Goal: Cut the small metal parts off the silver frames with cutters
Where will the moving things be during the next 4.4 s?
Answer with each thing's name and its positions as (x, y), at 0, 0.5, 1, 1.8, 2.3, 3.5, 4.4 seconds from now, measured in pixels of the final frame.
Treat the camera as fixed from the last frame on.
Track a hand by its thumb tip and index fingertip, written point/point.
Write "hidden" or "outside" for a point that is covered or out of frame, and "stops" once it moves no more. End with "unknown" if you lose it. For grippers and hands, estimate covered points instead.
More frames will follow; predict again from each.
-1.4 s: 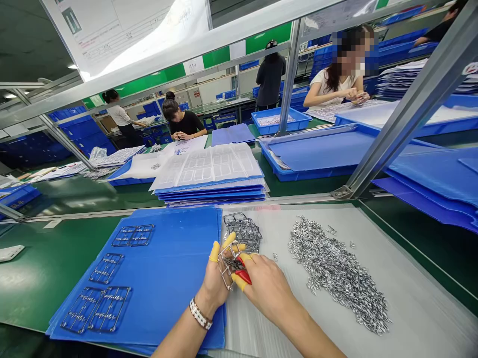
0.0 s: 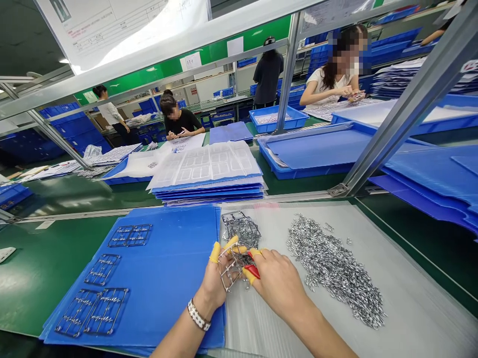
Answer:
red-handled cutters: (250, 267) (249, 265) (249, 266) (251, 266) (259, 265) (268, 274) (267, 265)
silver frame with small parts: (233, 267) (233, 269) (234, 270) (235, 270) (224, 265) (228, 303) (238, 302)
left hand: (220, 242)/(238, 238) (223, 243)/(241, 240) (222, 243)/(245, 245) (222, 245)/(239, 241) (206, 241)/(230, 238) (242, 266)/(244, 268) (250, 269)/(254, 263)
right hand: (250, 267)/(251, 259) (251, 264)/(253, 258) (256, 266)/(254, 261) (257, 268)/(254, 262) (258, 268)/(253, 259) (263, 275)/(257, 262) (255, 265)/(252, 258)

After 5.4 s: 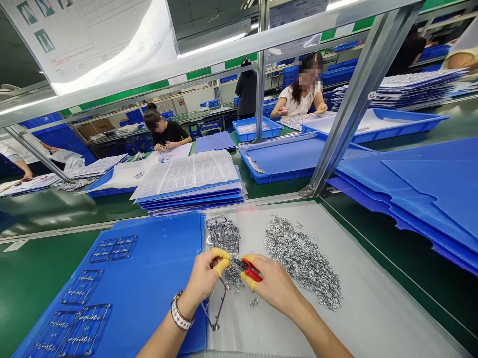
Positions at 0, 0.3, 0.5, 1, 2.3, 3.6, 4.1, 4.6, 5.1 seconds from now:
red-handled cutters: (249, 270) (250, 270) (250, 272) (251, 262) (239, 256) (224, 264) (216, 269) (216, 268) (220, 268)
silver frame with small parts: (214, 298) (214, 299) (214, 299) (215, 301) (214, 293) (200, 252) stops
left hand: (229, 259)/(230, 260) (230, 259)/(231, 260) (229, 260)/(231, 261) (233, 259)/(232, 261) (225, 251)/(228, 251) (188, 241)/(200, 227) (196, 241)/(202, 232) (200, 245)/(205, 236) (199, 244)/(203, 234)
right hand: (246, 273)/(240, 263) (246, 274)/(240, 265) (245, 275)/(242, 274) (244, 264)/(239, 253) (235, 256)/(230, 247) (212, 263)/(213, 259) (216, 268)/(219, 264) (215, 269)/(217, 262) (222, 266)/(223, 262)

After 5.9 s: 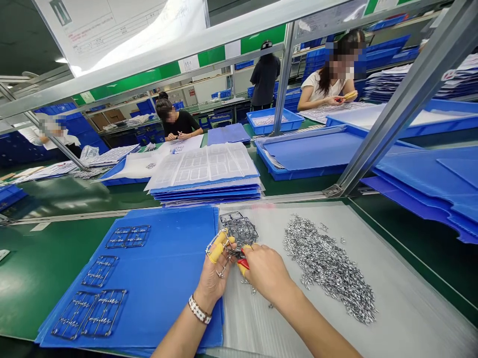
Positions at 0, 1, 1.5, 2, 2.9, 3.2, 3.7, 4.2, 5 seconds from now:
red-handled cutters: (242, 262) (290, 267) (299, 282) (308, 298) (319, 299) (317, 293) (301, 282) (252, 270) (240, 267)
silver frame with small parts: (220, 253) (243, 237) (246, 238) (239, 237) (239, 237) (239, 237) hidden hidden hidden
silver frame with small parts: (137, 236) (137, 236) (137, 236) (135, 235) (131, 233) (149, 223) (223, 243) (232, 256) (230, 255)
left hand: (219, 244)/(226, 234) (254, 259)/(248, 218) (247, 258)/(245, 226) (153, 247)/(157, 222) (144, 238)/(143, 230) (147, 225)/(148, 206) (209, 227)/(224, 219) (225, 235)/(238, 230) (224, 239)/(236, 234)
right hand: (246, 261)/(247, 257) (284, 272)/(278, 257) unknown

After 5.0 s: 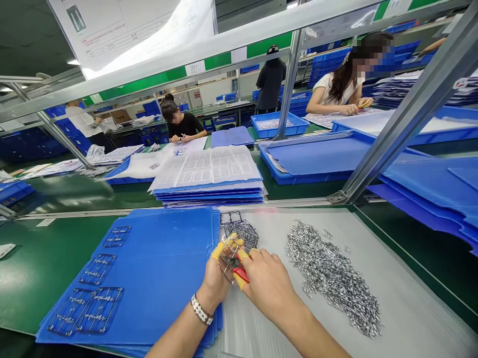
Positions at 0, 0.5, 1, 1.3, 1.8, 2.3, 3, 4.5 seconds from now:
red-handled cutters: (240, 271) (251, 265) (251, 265) (250, 265) (261, 273) (256, 274) (251, 281) (227, 308)
silver frame with small parts: (230, 259) (232, 261) (234, 263) (234, 263) (234, 261) (239, 264) (236, 259) (229, 259)
left hand: (225, 242)/(237, 237) (225, 242)/(238, 236) (228, 244)/(239, 238) (229, 245)/(240, 239) (223, 242)/(236, 234) (226, 244)/(238, 237) (223, 240)/(235, 234) (216, 237)/(233, 233)
right hand: (244, 271)/(240, 257) (253, 263)/(251, 248) (251, 262)/(250, 248) (253, 264)/(250, 251) (262, 270)/(263, 260) (263, 275)/(261, 267) (252, 281)/(252, 270) (235, 302)/(219, 290)

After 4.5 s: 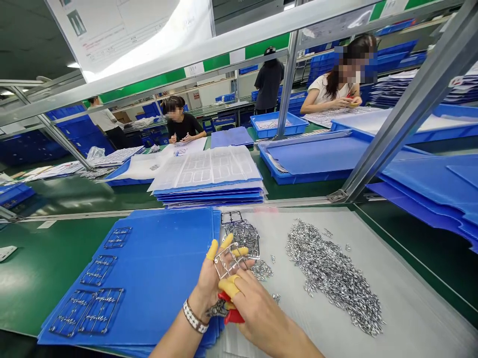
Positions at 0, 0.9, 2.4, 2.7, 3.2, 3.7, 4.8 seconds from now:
red-handled cutters: (229, 307) (239, 268) (249, 264) (249, 263) (258, 270) (253, 272) (246, 281)
right hand: (236, 301)/(220, 289) (238, 271)/(240, 261) (251, 265)/(253, 259) (250, 263)/(252, 258) (255, 268)/(259, 261) (259, 273)/(258, 265) (254, 283)/(249, 272)

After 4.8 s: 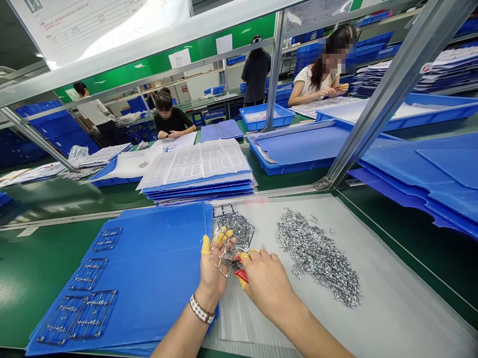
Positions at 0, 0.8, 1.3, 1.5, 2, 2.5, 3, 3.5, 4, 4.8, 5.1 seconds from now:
red-handled cutters: (239, 271) hidden hidden hidden (236, 262) (235, 265) (241, 269) (243, 255) (241, 254) (251, 259) (250, 258)
silver frame with small parts: (222, 253) (231, 234) (221, 228) (221, 228) hidden hidden hidden hidden hidden hidden hidden
silver frame with small parts: (108, 239) (108, 239) (109, 239) (124, 224) (219, 244) (223, 250) (227, 251) (230, 255) (229, 256) (227, 253) (228, 252)
left hand: (209, 233)/(225, 228) (250, 230)/(244, 208) (117, 223)/(112, 220) (133, 222)/(126, 215) (207, 228)/(222, 220) (217, 235)/(227, 228) (219, 236)/(230, 227) (221, 237)/(232, 228) (220, 240)/(231, 232) (219, 236)/(237, 235) (218, 236)/(236, 235)

